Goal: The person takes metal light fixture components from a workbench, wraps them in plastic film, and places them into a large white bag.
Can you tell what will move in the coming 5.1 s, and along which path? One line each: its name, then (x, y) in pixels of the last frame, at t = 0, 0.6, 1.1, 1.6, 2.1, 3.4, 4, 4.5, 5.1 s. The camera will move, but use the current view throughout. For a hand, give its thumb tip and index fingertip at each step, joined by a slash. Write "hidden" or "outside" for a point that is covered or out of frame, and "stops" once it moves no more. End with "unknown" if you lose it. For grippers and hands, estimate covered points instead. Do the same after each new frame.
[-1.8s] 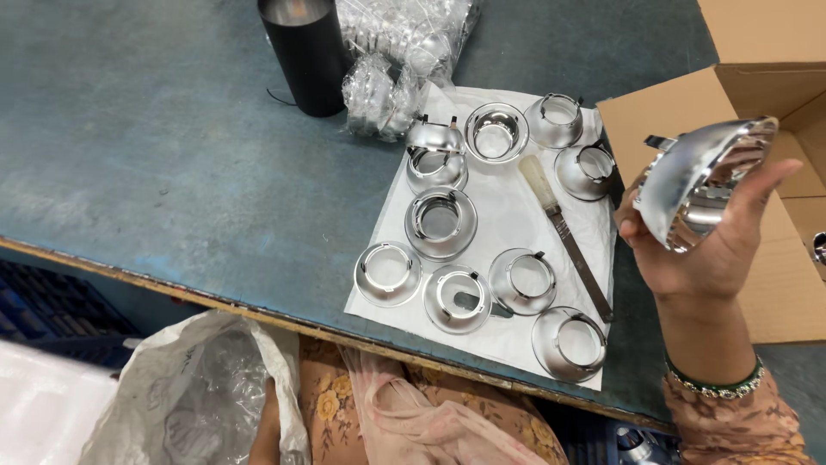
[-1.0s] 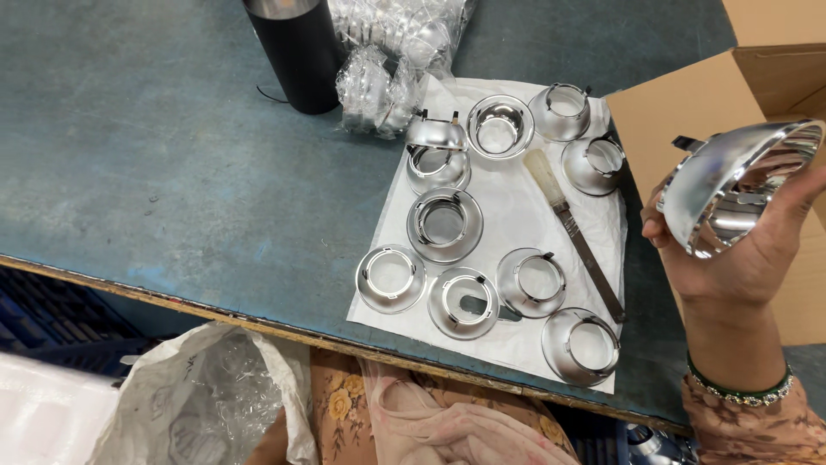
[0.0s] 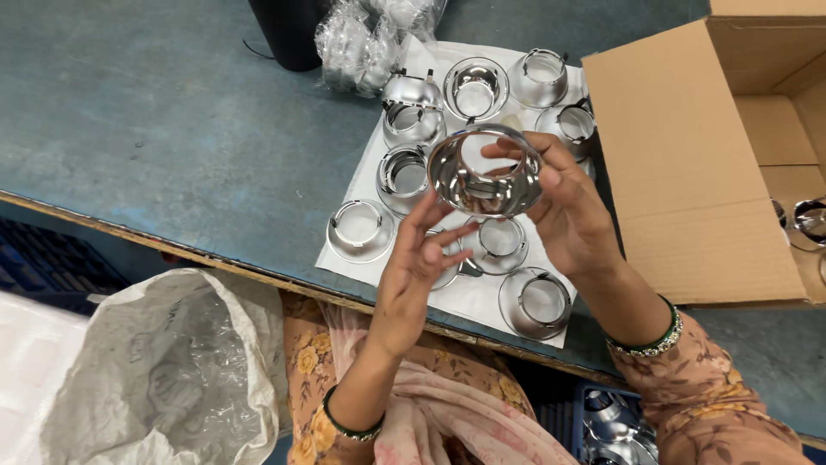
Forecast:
chrome reflector cup: (484, 171) (430, 258) (322, 158) (353, 145) (350, 104) stops
chrome reflector cup: (360, 230) (360, 230) (360, 230) (360, 230) (360, 230) (360, 230) (360, 230) (360, 230) (344, 156)
left hand: (433, 247)/(430, 188) (458, 304)/(415, 199) (329, 164)/(323, 142) (372, 172)/(339, 119) (386, 120)/(365, 75) (423, 212)/(410, 122) (420, 213)/(414, 110) (392, 250)/(324, 178) (367, 177)/(328, 123)
right hand: (554, 171)/(508, 139) (451, 298)/(439, 259) (522, 260)/(560, 187) (551, 230)/(600, 162) (537, 262)/(557, 221) (576, 257)/(585, 195) (580, 259)/(589, 191) (514, 266)/(513, 200) (499, 274)/(486, 196)

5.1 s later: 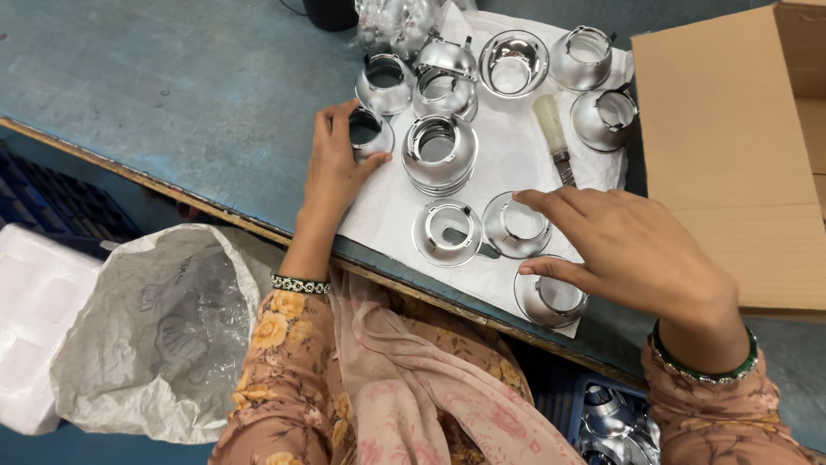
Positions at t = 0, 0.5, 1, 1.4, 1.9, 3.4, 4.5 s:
chrome reflector cup: (413, 26) (413, 26) (413, 26) outside (275, 8) (202, 105) (449, 224)
chrome reflector cup: (391, 22) (391, 22) (391, 22) outside outside (168, 102) (253, 91)
chrome reflector cup: (372, 18) (372, 18) outside outside outside (304, 62) (304, 62)
clear plastic film wrapper: hidden hidden hidden hidden (260, 26) (217, 104) (448, 221)
clear plastic film wrapper: hidden hidden hidden hidden hidden (155, 102) (251, 91)
left hand: (389, 158)/(353, 99) (386, 139)/(348, 78) (398, 63)/outside (420, 37)/outside (254, 59)/(168, 15) (163, 118)/(159, 92) (450, 263)/(396, 208)
right hand: (523, 269)/(516, 187) (536, 261)/(530, 178) (538, 265)/(528, 177) (546, 252)/(536, 169) (539, 247)/(536, 168) (526, 262)/(527, 182) (472, 258)/(483, 186)

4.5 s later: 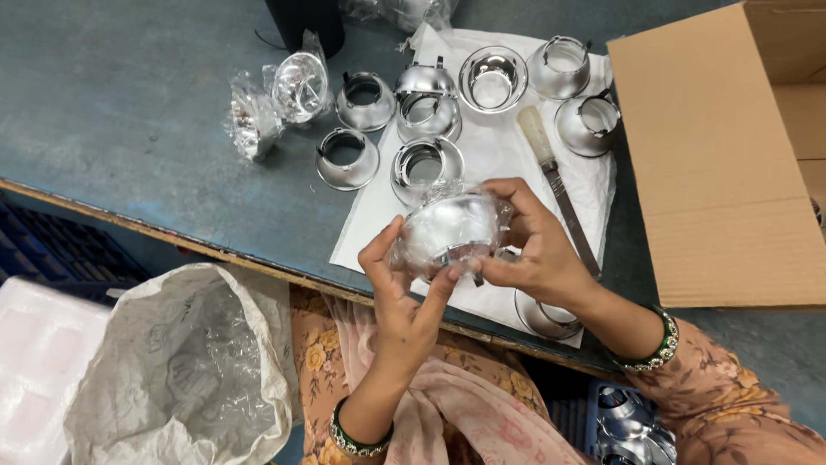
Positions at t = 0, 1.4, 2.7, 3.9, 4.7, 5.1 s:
chrome reflector cup: (449, 232) (456, 251) (460, 300) (332, 190) (350, 158) (350, 158)
chrome reflector cup: (254, 119) (254, 119) (254, 119) (254, 119) (254, 119) (177, 119)
clear plastic film wrapper: (449, 230) (451, 241) (486, 289) (556, 197) (648, 234) (581, 234)
clear plastic film wrapper: (252, 119) (252, 119) (252, 119) (252, 119) (252, 119) (161, 111)
left hand: (454, 270)/(398, 221) (433, 270)/(423, 256) (453, 299)/(435, 255) (308, 182)/(302, 174) (284, 134)/(231, 107) (233, 151)/(205, 151)
right hand: (475, 263)/(479, 193) (451, 291)/(463, 256) (518, 256)/(503, 268) (596, 187)/(569, 183) (685, 185)/(707, 159) (551, 204)/(566, 185)

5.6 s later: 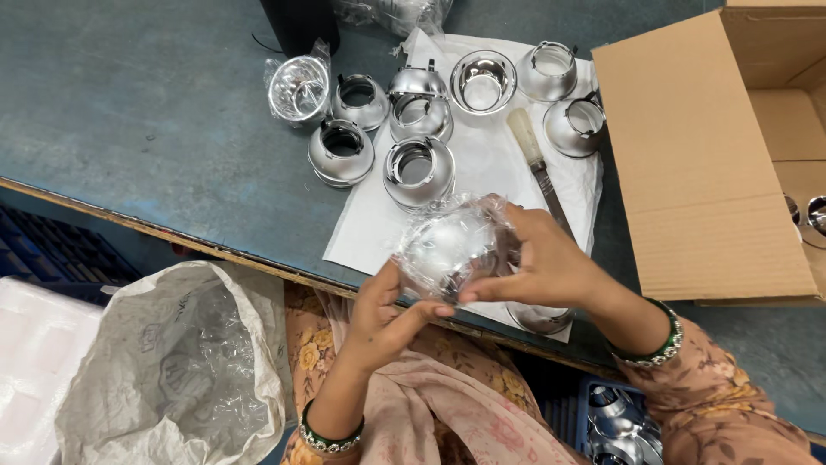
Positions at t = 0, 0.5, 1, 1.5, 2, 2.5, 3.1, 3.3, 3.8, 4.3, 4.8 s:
chrome reflector cup: (452, 252) (436, 257) (411, 240) (388, 264) (438, 273) (458, 287) (490, 290) (556, 252) (665, 254) (693, 187) (771, 260)
clear plastic film wrapper: hidden hidden hidden (532, 290) (530, 239) (536, 284) (542, 333) (563, 336) (569, 341) (41, 432) hidden
clear plastic film wrapper: (449, 248) (433, 260) (410, 237) (404, 253) (420, 272) (447, 286) (386, 319) (290, 266) (539, 332) (24, 429) hidden
left hand: (431, 301)/(432, 270) (455, 284)/(408, 248) (424, 251)/(391, 227) (354, 271)/(382, 224) (426, 281)/(414, 233) (467, 338)/(421, 281) (382, 324)/(362, 330) (284, 310)/(266, 313) (591, 385)/(559, 333) (66, 429)/outside (283, 317)/(252, 305)
right hand: (465, 302)/(459, 217) (456, 271)/(438, 219) (456, 257)/(476, 267) (488, 232)/(492, 253) (494, 239)/(509, 187) (488, 305)/(486, 241) (519, 299)/(515, 267) (592, 253)/(553, 231) (652, 330)/(601, 237) (717, 217)/(651, 181) (793, 278)/(732, 264)

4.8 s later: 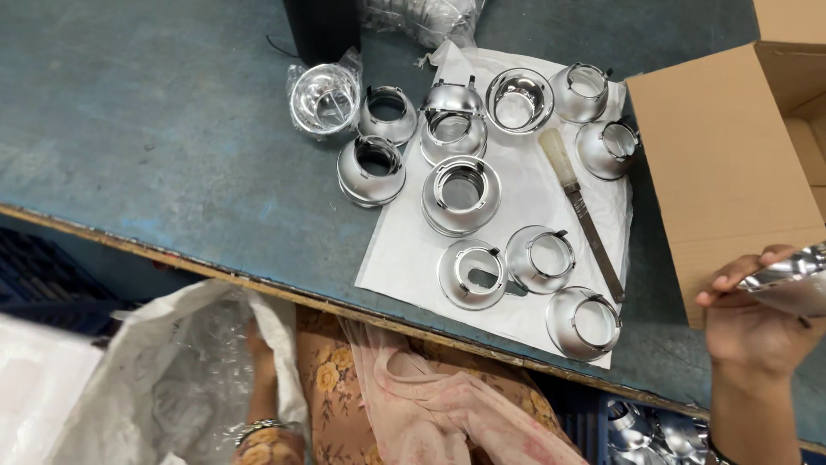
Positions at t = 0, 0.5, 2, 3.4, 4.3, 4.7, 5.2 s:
chrome reflector cup: (790, 280) (753, 269) (385, 141) (378, 161) stops
chrome reflector cup: (324, 101) (324, 101) (324, 101) (498, 296) (478, 320) (450, 309) (457, 340)
clear plastic film wrapper: (324, 98) (324, 98) (324, 98) (499, 297) (480, 320) (450, 313) (512, 348)
left hand: (291, 336)/(257, 324) (305, 356)/(291, 337) (418, 172)/(351, 108) (470, 290)/(481, 270) (459, 330)/(452, 308) (402, 302)/(416, 302) (416, 300)/(441, 317)
right hand: (821, 299)/(761, 285) (793, 291)/(717, 270) (623, 350)/(620, 328) (552, 356)/(594, 285) (505, 342)/(502, 343) (485, 354)/(488, 374) (542, 333)/(509, 361)

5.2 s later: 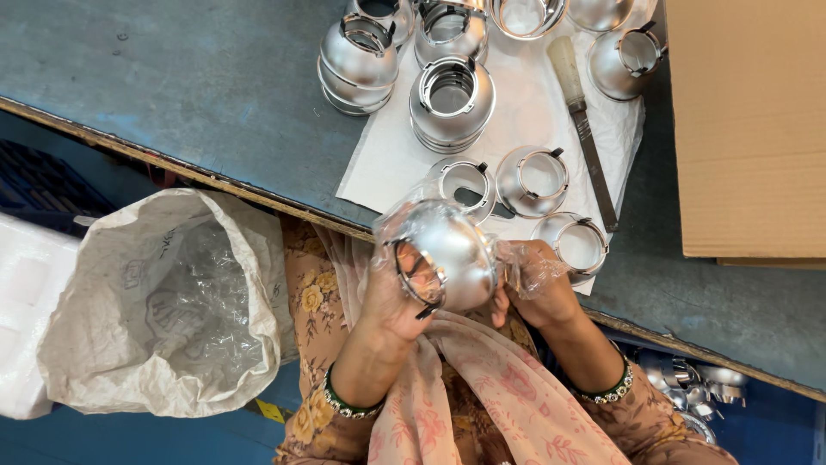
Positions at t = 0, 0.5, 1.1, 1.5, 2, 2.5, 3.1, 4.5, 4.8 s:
chrome reflector cup: (441, 256) (452, 263) (519, 290) (576, 236) (573, 235) (565, 240) (567, 251) (601, 261) (606, 259)
chrome reflector cup: (461, 189) (461, 189) (461, 189) (461, 189) (461, 189) (482, 186) (539, 165) (505, 196) (505, 214)
chrome reflector cup: (532, 181) (532, 181) (532, 181) (532, 181) (532, 181) (532, 181) (532, 181) (505, 204) (504, 222)
chrome reflector cup: (570, 245) (570, 245) (570, 245) (570, 245) (570, 245) (564, 245) (566, 253) (591, 260) (595, 259)
clear plastic film wrapper: (497, 262) (448, 258) (136, 282) (198, 310) (190, 311) stops
left hand: (396, 210)/(423, 227) (405, 274)/(418, 260) (135, 300)/(143, 290) (229, 306)/(184, 299) (450, 267)/(393, 180) (507, 222)/(468, 149) (550, 215)/(545, 116) (517, 242)/(511, 161) (514, 276)/(497, 182)
right hand: (531, 248)/(494, 278) (481, 299)/(480, 226) (544, 286)/(533, 244) (596, 226)/(603, 214) (548, 283)/(624, 210) (534, 270)/(603, 213) (539, 276)/(605, 228) (554, 286)/(637, 238) (557, 284)/(644, 237)

